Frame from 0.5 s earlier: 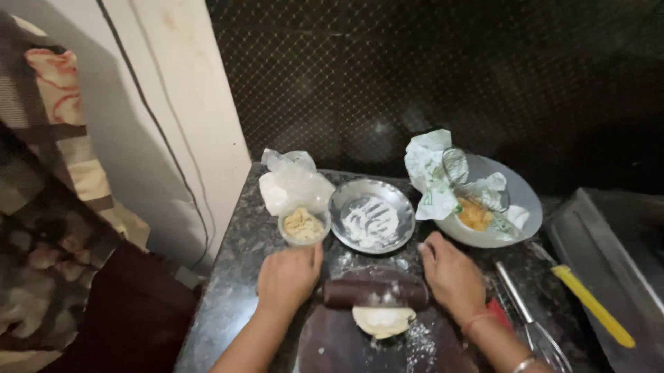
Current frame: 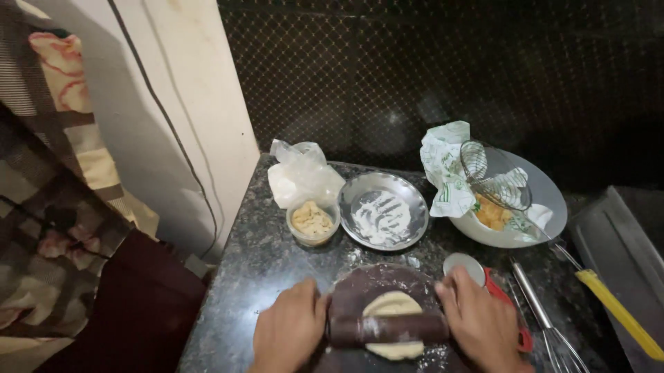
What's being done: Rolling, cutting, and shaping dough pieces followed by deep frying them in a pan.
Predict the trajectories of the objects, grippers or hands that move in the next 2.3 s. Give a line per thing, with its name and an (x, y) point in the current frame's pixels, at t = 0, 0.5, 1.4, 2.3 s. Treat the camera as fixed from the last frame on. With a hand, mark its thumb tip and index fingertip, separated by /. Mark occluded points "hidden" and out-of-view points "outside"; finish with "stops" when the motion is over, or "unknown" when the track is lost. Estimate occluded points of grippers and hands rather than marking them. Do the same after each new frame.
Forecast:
dark wooden rolling pin: (387, 329) (394, 344) (381, 272) (387, 340)
flattened dough piece: (393, 324) (399, 335) (390, 276) (393, 313)
left hand: (321, 295)/(309, 287) (329, 323)/(314, 312) (326, 245)/(315, 246) (325, 326)/(313, 334)
right hand: (440, 287)/(448, 281) (449, 305)/(456, 301) (430, 235)/(442, 231) (443, 308)/(451, 297)

